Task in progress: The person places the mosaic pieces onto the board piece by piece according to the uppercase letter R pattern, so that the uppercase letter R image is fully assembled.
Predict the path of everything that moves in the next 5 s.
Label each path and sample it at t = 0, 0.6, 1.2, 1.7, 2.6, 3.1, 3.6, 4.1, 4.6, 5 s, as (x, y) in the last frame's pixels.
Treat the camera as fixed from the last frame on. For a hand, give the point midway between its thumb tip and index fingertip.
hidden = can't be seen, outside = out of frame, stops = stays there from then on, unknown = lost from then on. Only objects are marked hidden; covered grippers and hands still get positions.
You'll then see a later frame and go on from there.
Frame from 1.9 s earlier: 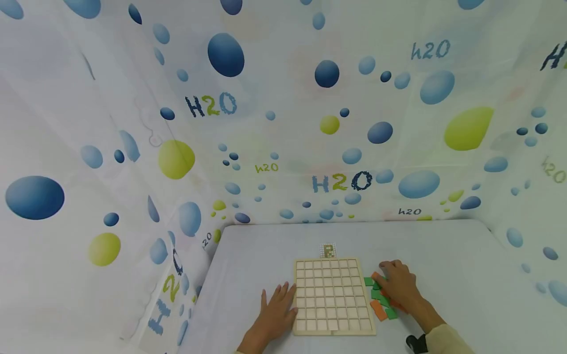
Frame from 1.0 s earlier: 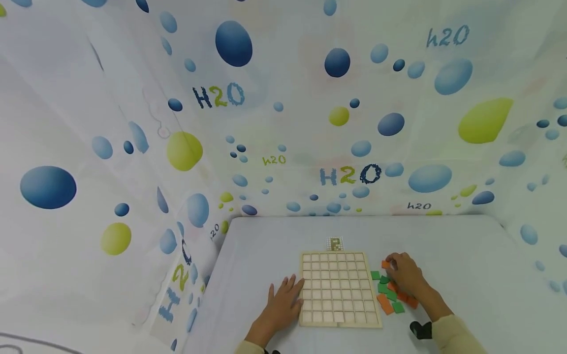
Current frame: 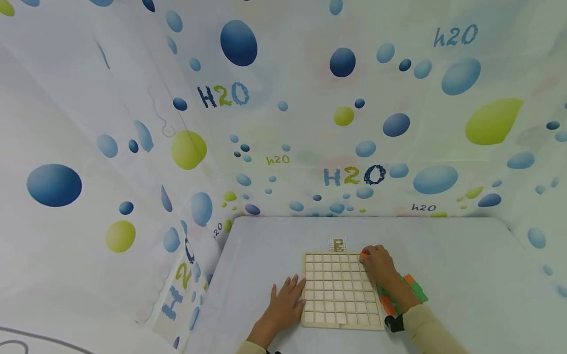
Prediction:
orange square tile: (363, 257) (328, 263) stops
green square tile: hidden (397, 278) (397, 278) (397, 278) (397, 278) (397, 278) (397, 278) (393, 272) (388, 264) (372, 257)
right hand: (355, 256) (319, 262) (317, 267) (318, 268) (404, 276) (404, 274) (395, 277) (386, 273) (380, 265) (363, 256)

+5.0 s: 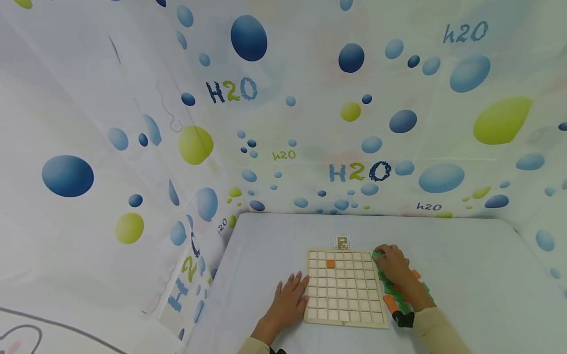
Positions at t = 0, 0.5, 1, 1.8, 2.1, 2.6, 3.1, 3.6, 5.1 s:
green square tile: (377, 256) (345, 258) (340, 264) stops
orange square tile: (416, 274) (416, 274) (416, 274) (416, 274) (416, 274) (415, 270) (407, 267) (391, 260) (350, 263)
right hand: (367, 254) (337, 258) (331, 265) (375, 262) (413, 273) (408, 270) (398, 267) (384, 259) (342, 265)

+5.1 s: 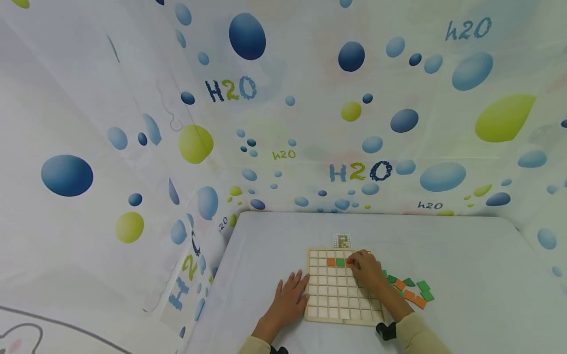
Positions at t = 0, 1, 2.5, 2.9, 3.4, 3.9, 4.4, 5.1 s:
green quarter-circle tile: (392, 279) (391, 276) (402, 270) (399, 264) (395, 260) (394, 259) (380, 257) (363, 262)
right hand: (342, 265) (378, 273) (392, 270) (391, 263) (385, 259) (386, 259) (371, 256) (354, 261)

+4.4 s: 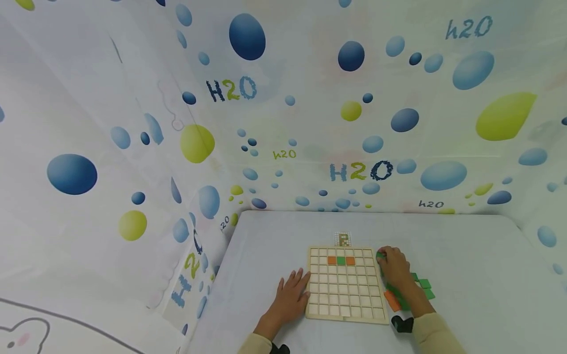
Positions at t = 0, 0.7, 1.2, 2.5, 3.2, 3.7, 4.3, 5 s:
green quarter-circle tile: (381, 256) (364, 260) (358, 261) stops
green square tile: (424, 283) (424, 283) (424, 283) (424, 283) (414, 276) (410, 263) (383, 253) (335, 266)
green quarter-circle tile: (414, 276) (414, 276) (414, 276) (414, 276) (405, 272) (402, 268) stops
right hand: (371, 255) (355, 260) (350, 263) (424, 288) (408, 277) (403, 263) (375, 252) (326, 267)

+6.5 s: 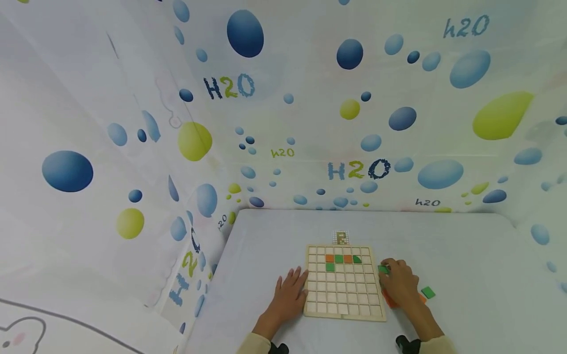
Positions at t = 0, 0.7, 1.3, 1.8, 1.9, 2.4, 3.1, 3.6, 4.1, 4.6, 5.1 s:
green square tile: (383, 269) (386, 268) (386, 262) (374, 261) (369, 262) (358, 266) stops
right hand: (374, 268) (379, 268) (380, 262) (367, 260) (360, 261) (352, 271) (352, 270) (357, 273) (398, 285) (412, 293) (414, 290)

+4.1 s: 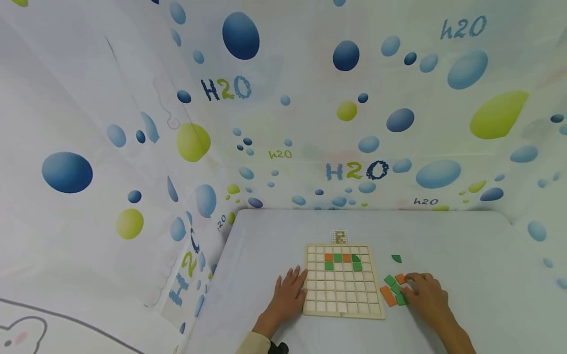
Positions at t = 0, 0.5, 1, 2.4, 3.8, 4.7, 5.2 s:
orange square tile: (419, 296) (419, 294) (421, 292) (411, 275) (346, 267) (326, 275) (328, 275)
right hand: (396, 284) (410, 292) (412, 289) (404, 275) (339, 266) (319, 277) (321, 277)

